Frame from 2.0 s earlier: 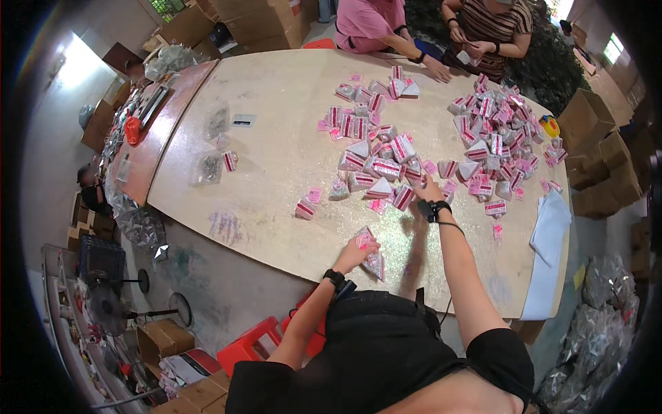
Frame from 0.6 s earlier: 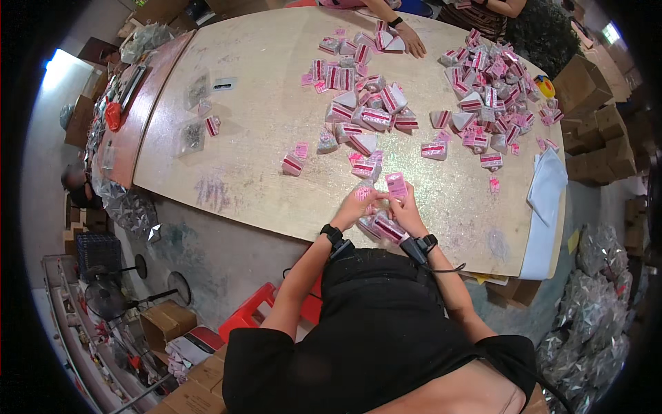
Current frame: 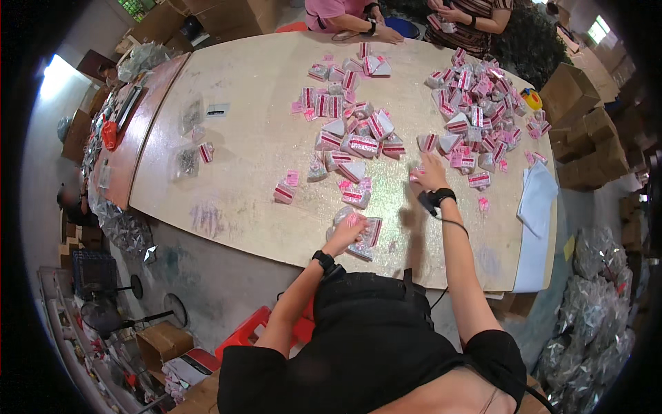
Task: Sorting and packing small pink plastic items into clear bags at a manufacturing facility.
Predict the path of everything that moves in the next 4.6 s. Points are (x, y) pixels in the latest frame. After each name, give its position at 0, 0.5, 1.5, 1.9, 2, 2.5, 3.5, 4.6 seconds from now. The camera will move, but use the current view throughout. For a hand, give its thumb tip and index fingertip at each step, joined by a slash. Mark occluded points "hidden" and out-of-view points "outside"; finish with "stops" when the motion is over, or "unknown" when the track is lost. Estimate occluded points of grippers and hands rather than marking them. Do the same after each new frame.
bunch of pink-tagged cake-slice packets: (359, 234) (355, 235) (362, 247) (358, 243) (360, 241) (347, 236) (350, 252) (328, 252)
pink-striped cake-slice packet: (418, 173) (391, 245) (383, 263) hidden hidden hidden hidden hidden
left hand: (365, 221)/(367, 219) (363, 221)/(365, 214) (366, 218)/(378, 227) (355, 213)/(372, 225) (357, 212)/(371, 221) (374, 246)/(371, 208) (370, 254)/(362, 204) (323, 239)/(336, 234)
right hand: (411, 175)/(418, 160) (404, 221)/(405, 207) (370, 232)/(372, 228) (367, 227)/(370, 220) (368, 226)/(371, 219) (368, 231)/(363, 219) (366, 251)/(358, 241) (364, 194)/(354, 188)

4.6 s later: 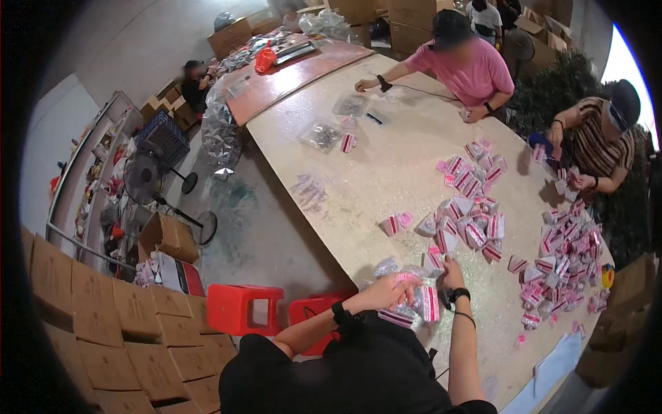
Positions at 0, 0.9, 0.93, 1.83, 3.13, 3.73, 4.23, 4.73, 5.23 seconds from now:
bunch of pink-tagged cake-slice packets: (407, 295) (430, 330) (433, 330) (469, 361) (476, 342) (478, 347) (480, 349) (506, 365) (500, 359)
left hand: (412, 283)/(421, 286) (446, 342)/(446, 326) (449, 345)/(449, 329) (488, 361)/(489, 360) (488, 340)/(481, 342) (489, 349)/(482, 348) (489, 353)/(483, 353) (521, 367)/(518, 364) (514, 362)/(506, 361)
right hand: (445, 272)/(442, 261) (453, 342)/(451, 341) (450, 345)/(447, 346) (474, 372)/(494, 349) (491, 384)/(494, 383) (501, 375)/(502, 374) (513, 380)/(512, 375) (532, 368)/(531, 359) (536, 355)/(532, 347)

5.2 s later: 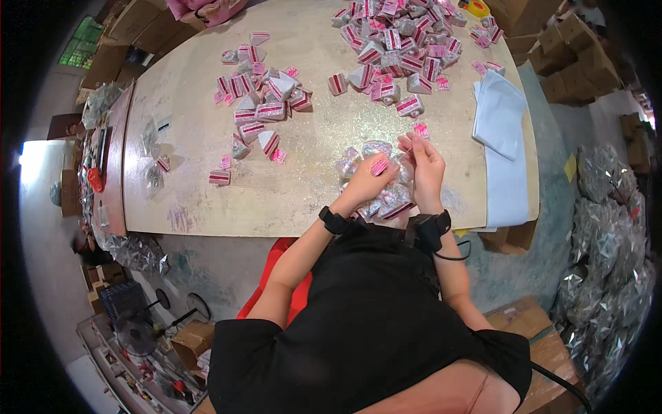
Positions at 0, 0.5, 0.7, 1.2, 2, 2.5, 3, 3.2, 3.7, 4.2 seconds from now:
bunch of pink-tagged cake-slice packets: (376, 180) (379, 177) (380, 179) (373, 178) (371, 182) (371, 182) (369, 181) (369, 180) (364, 180) (362, 181)
left hand: (399, 168)/(389, 174) (403, 171)/(393, 173) (401, 169)/(395, 172) (342, 132)/(370, 151) (349, 137)/(385, 158) (352, 138)/(385, 157) (355, 138)/(386, 157) (362, 141)/(387, 160) (384, 165)/(380, 164) (375, 163)/(386, 169)
right hand: (418, 139)/(409, 135) (434, 115)/(422, 111) (435, 116)/(424, 111) (405, 153)/(398, 155) (379, 178)/(389, 181) (378, 177)/(389, 181) (377, 176)/(385, 177) (378, 174)/(385, 176) (378, 182)/(379, 173) (382, 183)/(380, 176)

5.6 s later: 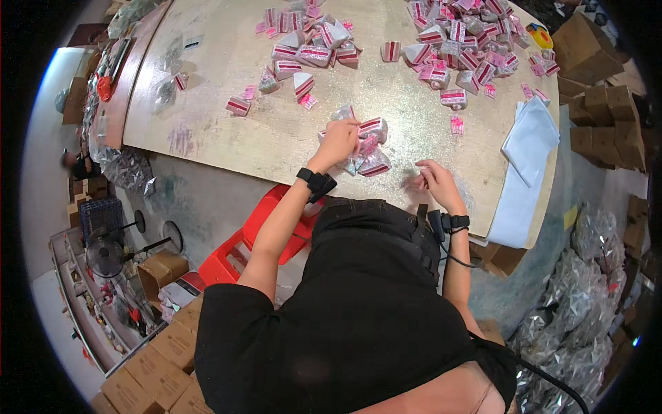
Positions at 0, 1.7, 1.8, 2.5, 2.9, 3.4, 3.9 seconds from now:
bunch of pink-tagged cake-slice packets: (359, 145) (389, 137) (390, 139) (385, 155) (410, 159) (376, 173) (355, 178)
left hand: (357, 127)/(355, 134) (388, 157)/(384, 159) (381, 147)/(377, 147) (400, 124)/(392, 117) (352, 163)/(346, 160) (347, 184)/(349, 184) (277, 159)/(276, 164)
right hand: (423, 171)/(416, 167) (416, 142)/(413, 139) (414, 139)/(409, 138) (389, 142)/(384, 137) (386, 163)/(384, 163) (359, 194)/(358, 200) (359, 185)/(360, 193)

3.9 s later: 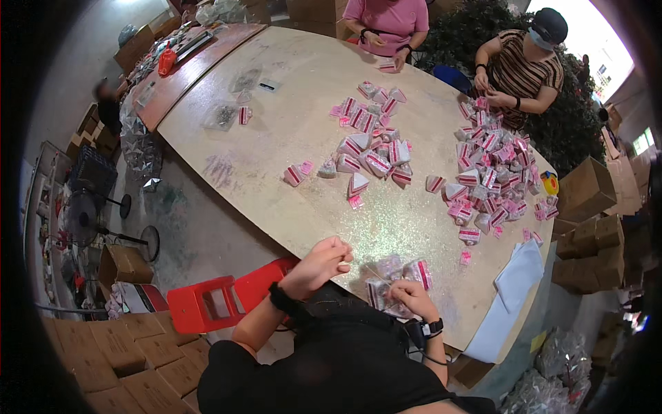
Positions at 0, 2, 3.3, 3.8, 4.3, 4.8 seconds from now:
pink-striped cake-slice packet: (294, 176) (294, 176) (326, 221) (319, 238) (310, 247) (322, 224)
pink-striped cake-slice packet: (357, 184) (357, 184) (349, 236) (336, 255) (334, 252) (358, 213)
left hand: (345, 250)/(343, 253) (335, 223)/(335, 225) (321, 222)/(333, 207) (322, 224)/(325, 226) (330, 237)/(325, 245) (329, 213)/(335, 212)
right hand: (393, 290)/(390, 296) (552, 274)/(555, 266) (361, 229)/(366, 218) (349, 235)/(355, 233) (344, 235)/(350, 230) (366, 226)/(372, 219)

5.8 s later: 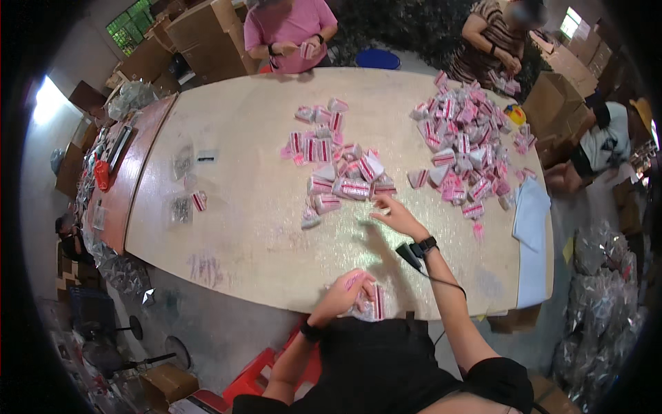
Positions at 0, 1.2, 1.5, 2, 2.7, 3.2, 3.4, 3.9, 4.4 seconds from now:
pink-striped cake-slice packet: (352, 300) (350, 279) (349, 273) (338, 267) (340, 247) (348, 278) stops
pink-striped cake-slice packet: (384, 187) (390, 302) (387, 283) (371, 276) (363, 254) (368, 296) (367, 298) (360, 299) (359, 294)
pink-striped cake-slice packet: hidden (389, 184) (389, 184) (389, 184) (393, 227) (396, 279) (388, 286) (399, 291) (400, 288)
left hand: (365, 277)/(374, 284) (394, 270)/(396, 266) (388, 273)/(387, 270) (363, 262)/(363, 256) (373, 259)/(369, 257) (385, 272)/(380, 282) (382, 282)/(374, 282) (382, 284)/(372, 286) (379, 280)/(369, 278)
right hand: (371, 215)/(375, 198) (392, 321)/(397, 284) (398, 278)/(402, 273) (381, 209)/(384, 203) (387, 223)/(388, 208) (424, 262)/(427, 254) (400, 277)/(401, 269) (409, 273)/(420, 260) (410, 279)/(415, 272)

